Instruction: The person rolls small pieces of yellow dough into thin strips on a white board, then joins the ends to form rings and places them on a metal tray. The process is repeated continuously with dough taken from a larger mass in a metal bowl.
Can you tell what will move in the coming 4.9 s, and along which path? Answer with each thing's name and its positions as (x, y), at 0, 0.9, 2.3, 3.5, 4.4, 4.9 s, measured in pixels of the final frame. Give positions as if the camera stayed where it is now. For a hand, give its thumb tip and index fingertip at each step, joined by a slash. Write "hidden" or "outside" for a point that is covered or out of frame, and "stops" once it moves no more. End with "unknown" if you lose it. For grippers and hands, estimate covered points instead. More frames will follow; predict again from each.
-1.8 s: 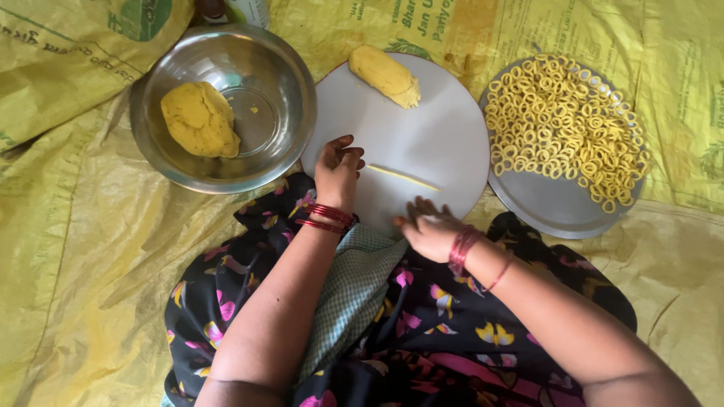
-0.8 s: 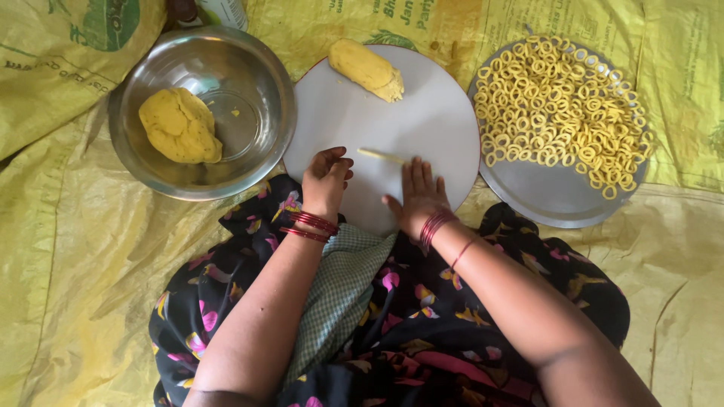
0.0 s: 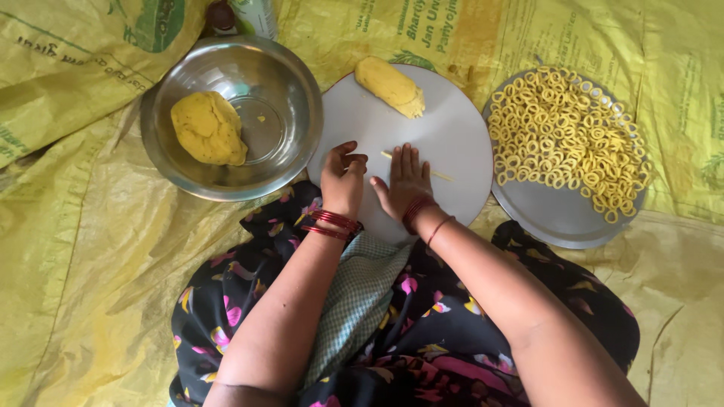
long thin dough strip / ring: (416, 166) (412, 165) (399, 197) (417, 180) (408, 191) (414, 192)
left hand: (357, 162)/(353, 146) (357, 158)/(353, 144) (393, 199)/(395, 188) (411, 196)/(415, 191) (397, 173)/(415, 184) (406, 185)/(418, 190)
right hand: (373, 180)/(399, 147) (362, 181)/(381, 147) (404, 192)/(398, 196) (424, 174)/(420, 172) (432, 186)/(421, 172) (428, 194)/(420, 171)

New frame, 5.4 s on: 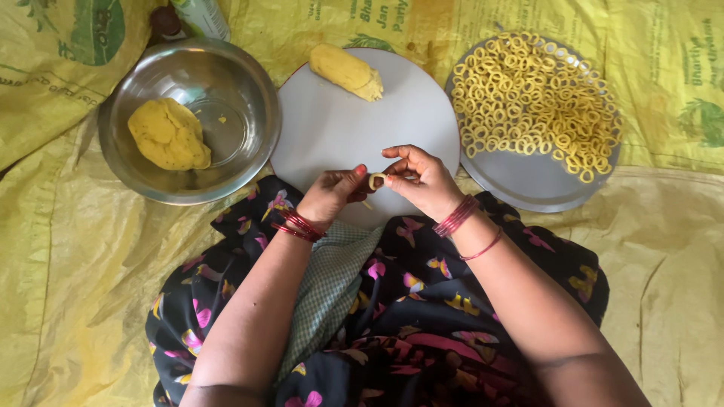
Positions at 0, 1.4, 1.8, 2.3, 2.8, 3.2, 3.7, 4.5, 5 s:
long thin dough strip / ring: (377, 182) (545, 164) (538, 162) (529, 158) (534, 157) (534, 157) hidden hidden hidden
short thin dough strip / ring: (368, 205) (368, 205) (368, 205) (368, 205) (368, 205) (368, 205) (368, 205) (382, 193) (389, 180)
left hand: (362, 170)/(376, 182) (343, 169)/(351, 170) (340, 171)/(348, 171) (338, 172)/(345, 172) (338, 171)/(346, 171) (320, 164)/(322, 156) (315, 164)/(314, 151) (367, 196)/(377, 207) (376, 205)/(375, 210)
right hand: (388, 180)/(384, 158) (546, 155)/(551, 160) (549, 152)/(547, 154) (528, 156)/(537, 165) (538, 160)/(542, 165) (550, 156)/(547, 157) (369, 198)/(380, 196) (399, 182)/(398, 179) (403, 178)/(401, 174)

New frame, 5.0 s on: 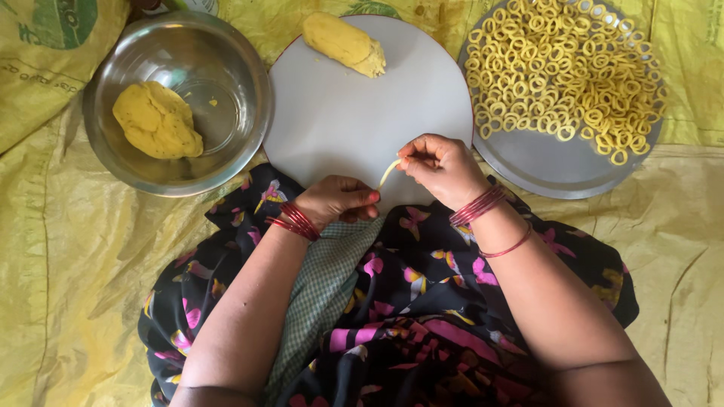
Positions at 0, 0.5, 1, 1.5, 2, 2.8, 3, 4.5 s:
short thin dough strip / ring: (388, 168) (374, 159) (377, 172) (382, 182) (378, 177) stops
left hand: (375, 195)/(376, 200) (359, 173)/(365, 165) (365, 176)/(377, 173) (370, 186)/(382, 181) (366, 181)/(380, 177) (364, 171)/(376, 175) stops
right hand: (403, 164)/(402, 160) (391, 171)/(397, 158) (374, 184)/(382, 164) (393, 184)/(385, 162) (396, 184)/(379, 159) (389, 178)/(382, 164) (390, 177)/(385, 163) (390, 174)/(378, 154)

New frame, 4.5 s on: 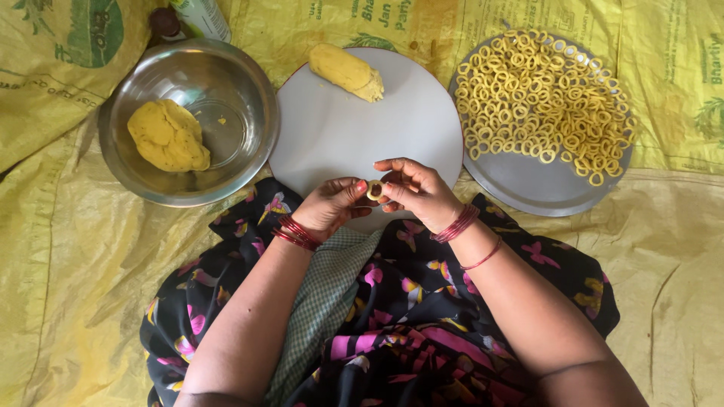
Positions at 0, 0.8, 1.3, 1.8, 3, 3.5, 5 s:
short thin dough strip / ring: (376, 190) (377, 191) (372, 190) (371, 191) (481, 144) hidden hidden
left hand: (360, 183)/(371, 188) (361, 185)/(377, 184) (354, 174)/(370, 181) (358, 177)/(367, 181) (349, 175)/(357, 177) (330, 164)/(329, 153) (332, 164)/(337, 156)
right hand: (388, 188)/(377, 169) (387, 187)/(378, 168) (381, 186)/(371, 165) (378, 192)/(369, 167) (480, 139)/(485, 141) (375, 134)/(388, 106) (392, 79)/(394, 71)

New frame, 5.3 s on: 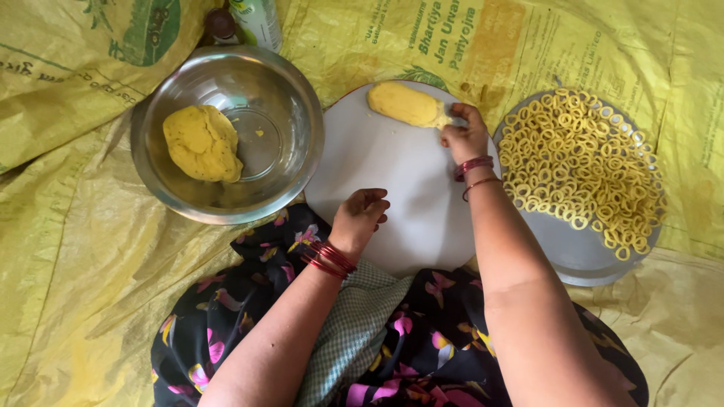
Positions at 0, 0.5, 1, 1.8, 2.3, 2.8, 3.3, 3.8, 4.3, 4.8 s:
thick yellow dough log: (407, 105) (409, 100) (421, 109) (414, 105) stops
small yellow dough piece: hidden hidden (453, 137) (473, 128) (455, 132) (465, 155) (458, 196) (465, 206) (445, 186) hidden
left hand: (384, 203)/(384, 194) (384, 203)/(385, 194) (394, 206)/(398, 196) (393, 205)/(395, 195) (391, 205)/(393, 196) (389, 205)/(391, 194) (379, 219)/(378, 210) (454, 240)/(454, 220) (413, 246)/(411, 229) (373, 213)/(370, 202)
right hand: (446, 123)/(455, 105) (448, 116)/(449, 111) (460, 143)/(464, 137) (466, 127)/(475, 119) (448, 132)/(459, 129) (458, 154)/(458, 147) (467, 175)/(463, 177) (465, 195)/(468, 187) (444, 180)/(443, 175) (427, 193)/(459, 170)

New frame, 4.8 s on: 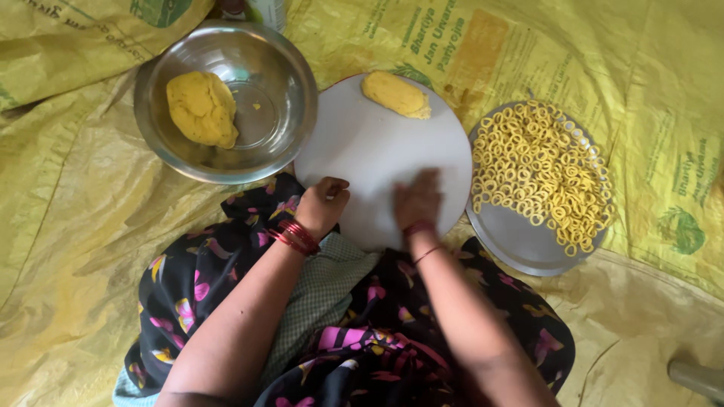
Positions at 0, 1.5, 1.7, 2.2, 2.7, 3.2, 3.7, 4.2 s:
small yellow dough piece: hidden hidden hidden hidden hidden (412, 184) (390, 196) hidden
right hand: (397, 183)/(428, 166) (350, 203)/(369, 176) (393, 183)/(419, 167) (347, 203)/(366, 173) (379, 187)/(398, 159) (418, 176)/(442, 159) (424, 158)/(444, 150) (338, 191)/(351, 159)

